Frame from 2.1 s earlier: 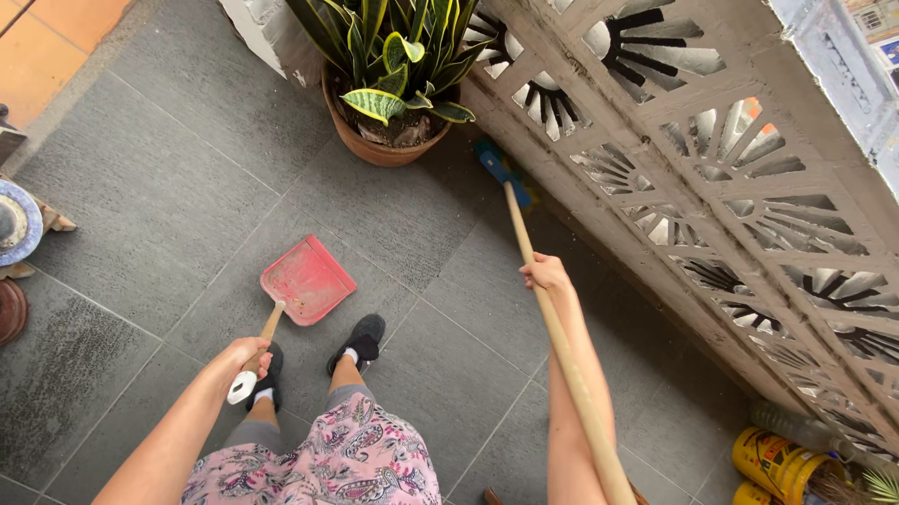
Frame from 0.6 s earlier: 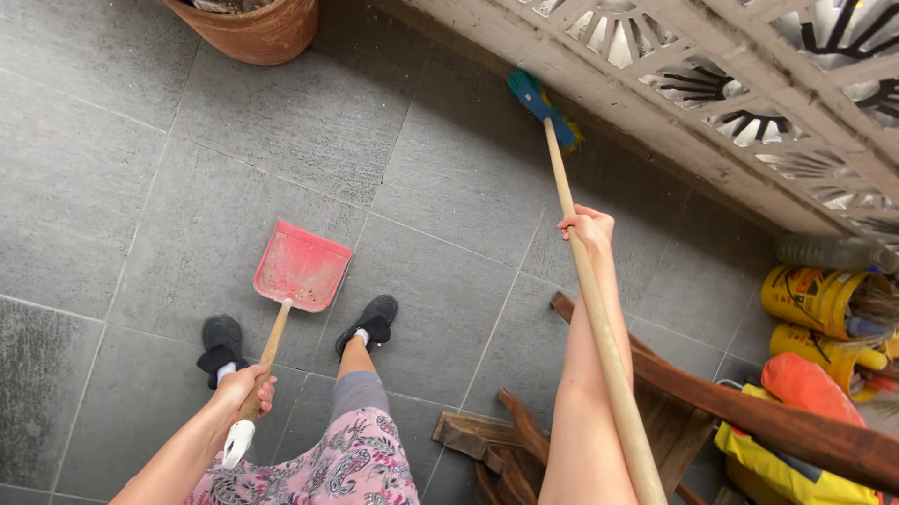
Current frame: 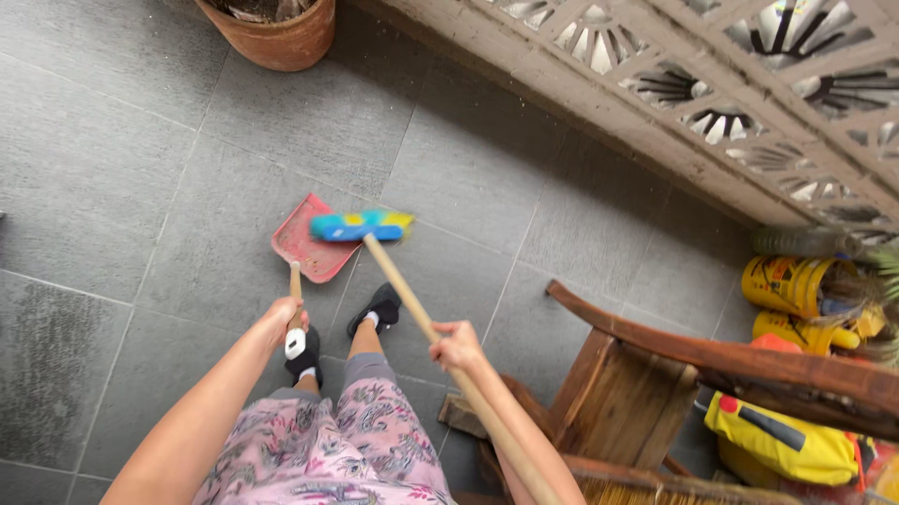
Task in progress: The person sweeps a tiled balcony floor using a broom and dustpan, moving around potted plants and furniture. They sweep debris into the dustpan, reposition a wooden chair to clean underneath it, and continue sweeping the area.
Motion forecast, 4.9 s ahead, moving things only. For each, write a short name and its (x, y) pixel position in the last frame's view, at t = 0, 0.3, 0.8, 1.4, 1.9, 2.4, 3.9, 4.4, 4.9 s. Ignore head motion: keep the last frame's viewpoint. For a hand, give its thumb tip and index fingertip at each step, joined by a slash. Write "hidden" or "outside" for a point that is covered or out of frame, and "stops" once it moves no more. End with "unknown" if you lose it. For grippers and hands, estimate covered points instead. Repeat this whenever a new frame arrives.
blue broom with wooden handle: (364, 227) (379, 235) (559, 217) (729, 220) (780, 269) (793, 246) (639, 249) (565, 222) (513, 262)
red long-handled dustpan: (312, 243) (318, 237) (411, 193) (557, 149) (593, 164) (584, 165) (559, 172) (459, 159) (449, 179)
left hand: (304, 296)/(306, 305) (290, 299)/(290, 308) (382, 231)/(380, 239) (528, 146)/(524, 157) (588, 138)/(581, 154) (590, 143)/(586, 156) (532, 144)/(528, 153) (433, 145)/(425, 156) (392, 193)/(387, 197)
right hand: (437, 350)/(433, 324) (443, 423)/(445, 384) (554, 354)/(558, 331) (693, 277)/(697, 275) (755, 299)/(758, 301) (751, 294)/(750, 289) (574, 329)/(579, 321) (491, 314)/(501, 303) (384, 407)/(405, 389)

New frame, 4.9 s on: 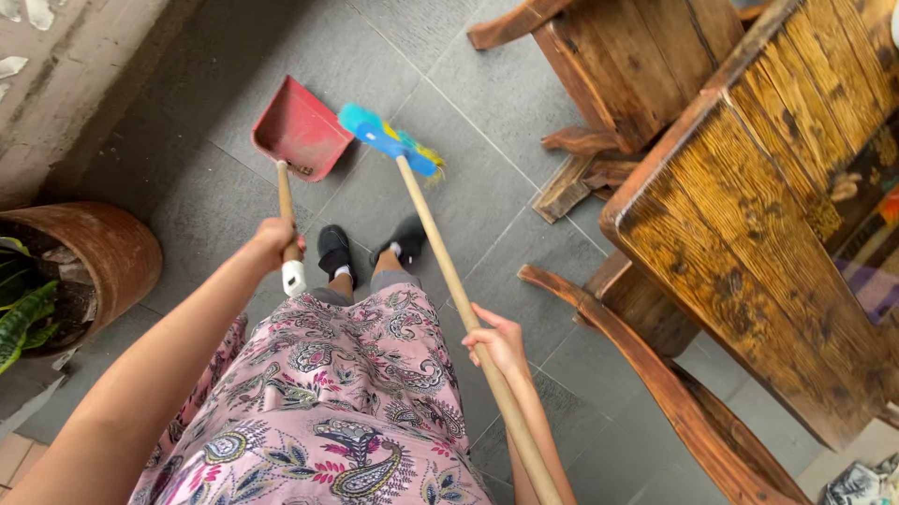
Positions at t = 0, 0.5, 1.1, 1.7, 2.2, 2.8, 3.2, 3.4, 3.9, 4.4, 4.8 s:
blue broom with wooden handle: (392, 143) (505, 246) (519, 257) (510, 204) (522, 133) (580, 67) (589, 83) (583, 93) (560, 85) (561, 47) (590, 18)
red long-handled dustpan: (302, 130) (429, 229) (463, 271) (482, 261) (482, 261) (482, 261) (482, 261) (482, 261) (482, 261) hidden hidden
carved wooden chair: (632, 56) (632, 56) (632, 56) (632, 56) outside outside outside outside outside outside outside
left hand: (294, 222)/(298, 228) (435, 295)/(440, 298) (482, 359)/(476, 371) (420, 138)/(411, 152) outside outside outside outside outside outside outside
right hand: (469, 341)/(471, 304) (592, 362)/(579, 342) (602, 353)/(593, 333) (559, 313)/(559, 314) (558, 265)/(549, 256) (589, 212)/(575, 205) (598, 221)/(584, 212) (602, 227)/(588, 220) (593, 214)/(581, 209) (608, 181)/(594, 174) (641, 141)/(625, 135)

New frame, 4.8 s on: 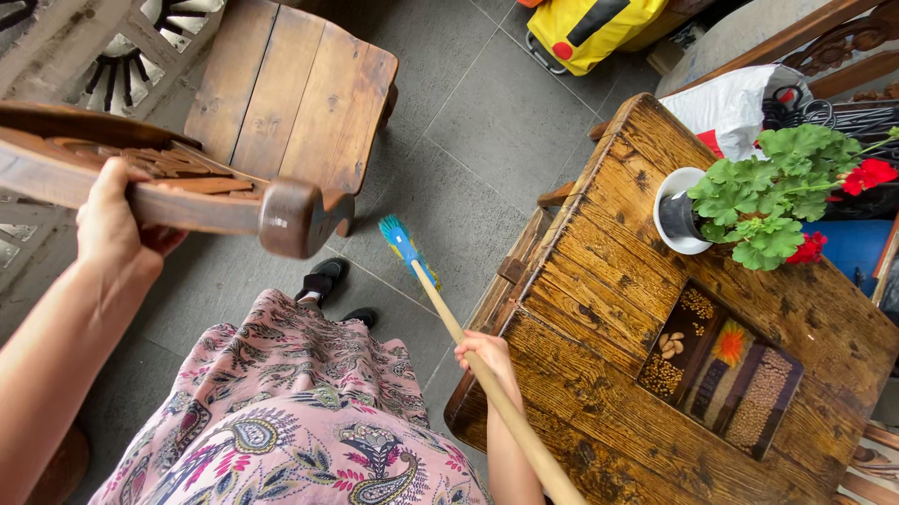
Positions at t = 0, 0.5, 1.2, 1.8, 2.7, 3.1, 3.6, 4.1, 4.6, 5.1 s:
blue broom with wooden handle: (409, 252) (420, 220) (454, 123) outside outside (526, 35) (586, 78) (461, 228) (439, 149) (343, 338)
carved wooden chair: (246, 147) (269, 148) stops
left hand: (140, 172)/(146, 177) (294, 220)/(170, 152) (656, 214)/(646, 214) (486, 50)/(474, 54) (542, 117)/(543, 117) (552, 178)/(546, 177) (538, 212)/(536, 204) (502, 331)/(501, 324) (447, 284)/(448, 278) (394, 474)/(388, 464)
right hand: (459, 348)/(459, 332) (484, 279)/(480, 273) (648, 215)/(639, 220) (500, 31)/(498, 44) (591, 125)/(590, 117) (637, 156)/(640, 163) (536, 194)/(533, 210) (565, 450)/(548, 466) (427, 320)/(425, 327) outside

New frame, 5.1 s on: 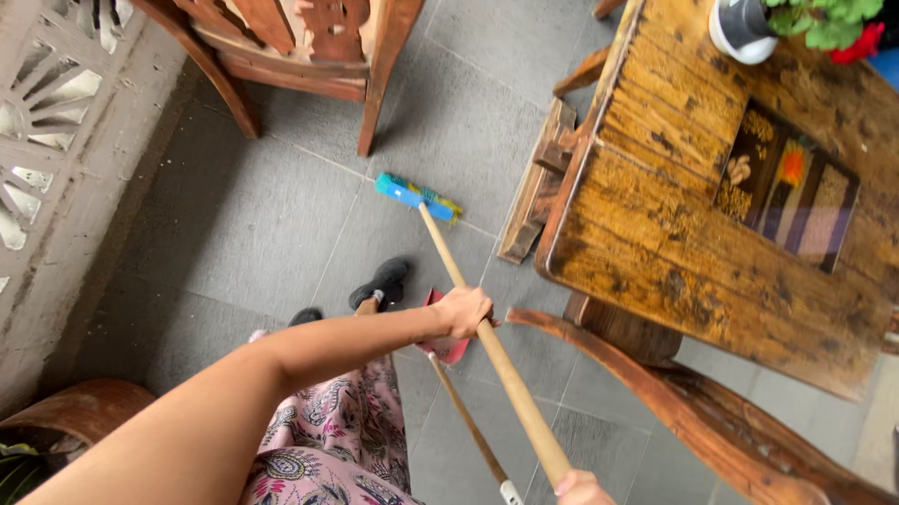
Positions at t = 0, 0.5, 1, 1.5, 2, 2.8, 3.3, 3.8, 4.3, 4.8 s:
blue broom with wooden handle: (419, 198) (526, 165) (508, 285) (468, 292) (429, 222) (312, 239) (386, 323) (491, 318) (356, 342) (403, 347)
red long-handled dustpan: (444, 341) (444, 341) (445, 327) (413, 347) (335, 340) (295, 358) (297, 367) (318, 334) (310, 335) (313, 350)
left hand: (493, 325)/(484, 320) (465, 308)/(462, 286) (489, 426)/(488, 431) (419, 456)/(419, 462) (334, 480)/(336, 492) (302, 494)/(306, 503) (299, 473)/(303, 485) (294, 393)/(294, 402) (299, 376)/(298, 386) (286, 427)/(285, 437)
right hand: (576, 499)/(576, 502) (538, 324)/(539, 344) outside (535, 429)/(530, 423) (493, 339)/(489, 323) (413, 316)/(406, 294) (507, 404)/(499, 372) (554, 404)/(554, 403) (431, 451)/(431, 441) (504, 471)/(497, 441)

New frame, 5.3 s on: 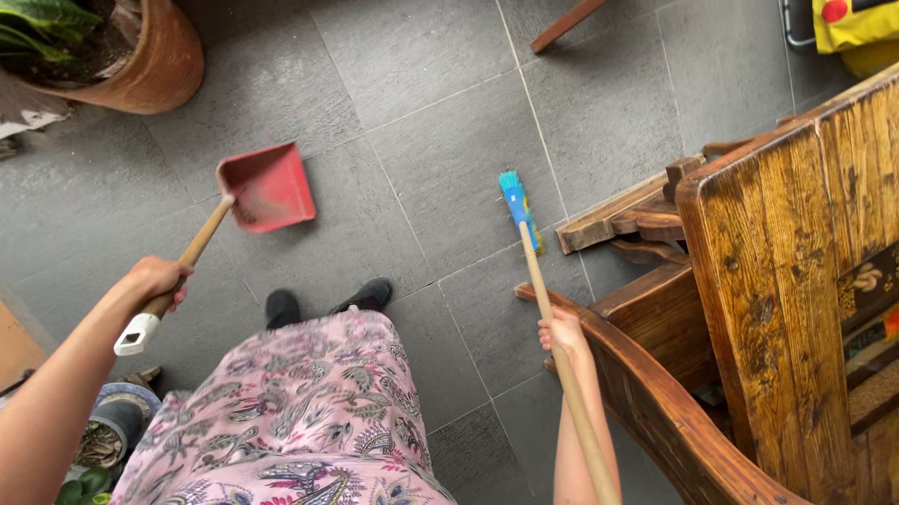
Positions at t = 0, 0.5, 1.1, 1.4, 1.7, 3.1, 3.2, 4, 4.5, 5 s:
blue broom with wooden handle: (520, 212) (319, 206) (252, 189) (209, 164) (163, 287) (406, 144) (399, 127) outside outside (488, 13)
red long-handled dustpan: (265, 188) (236, 262) (226, 270) (213, 294) (214, 296) (272, 195) stops
carved wooden chair: (569, 21) (569, 21) (569, 21) (569, 21) (569, 21) (569, 21) (569, 21) outside outside outside
left hand: (193, 269)/(188, 284) (183, 309)/(185, 317) (165, 371)/(169, 381) (159, 381)/(162, 390) (165, 363)/(170, 364) (208, 194)/(163, 144) (296, 156)/(265, 65) outside outside outside
right hand: (540, 320)/(537, 311) (385, 318)/(381, 302) (359, 313)/(364, 279) (315, 256)/(314, 235) (291, 369)/(286, 343) (472, 173)/(470, 175) (449, 137)/(448, 140) outside outside outside

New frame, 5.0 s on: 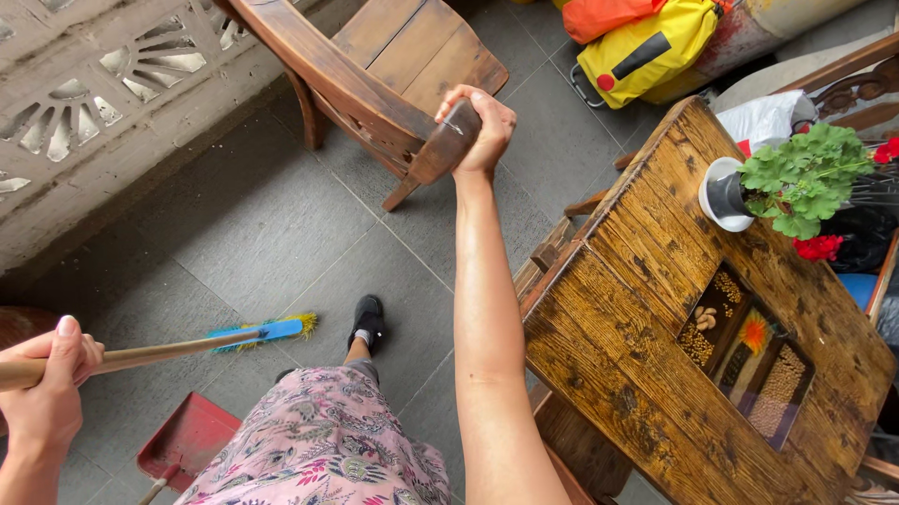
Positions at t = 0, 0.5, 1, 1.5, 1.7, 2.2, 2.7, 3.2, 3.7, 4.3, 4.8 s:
blue broom with wooden handle: (261, 332) (259, 322) (298, 281) (299, 280) (284, 299) (263, 410) (499, 411) (487, 491) outside (413, 442) (463, 399)
red long-handled dustpan: (188, 442) (188, 442) (188, 442) (188, 442) (188, 442) (188, 442) (188, 442) (188, 442) (188, 442) (193, 443) (210, 490)
carved wooden chair: (393, 84) (472, 102) (518, 151) (536, 175) (534, 193) (491, 192) stops
left hand: (73, 323)/(87, 377) (136, 286)/(143, 335) (196, 249)/(192, 296) (198, 254)/(195, 299) (204, 266)/(203, 302) (395, 417)/(394, 411) (516, 487)/(511, 484) outside outside outside outside
right hand: (481, 95)/(454, 96) (514, 118)/(492, 117) (536, 84)/(517, 80) (563, 61)/(541, 63) (561, 68)/(553, 64) outside outside outside outside outside (512, 489)/(508, 475)

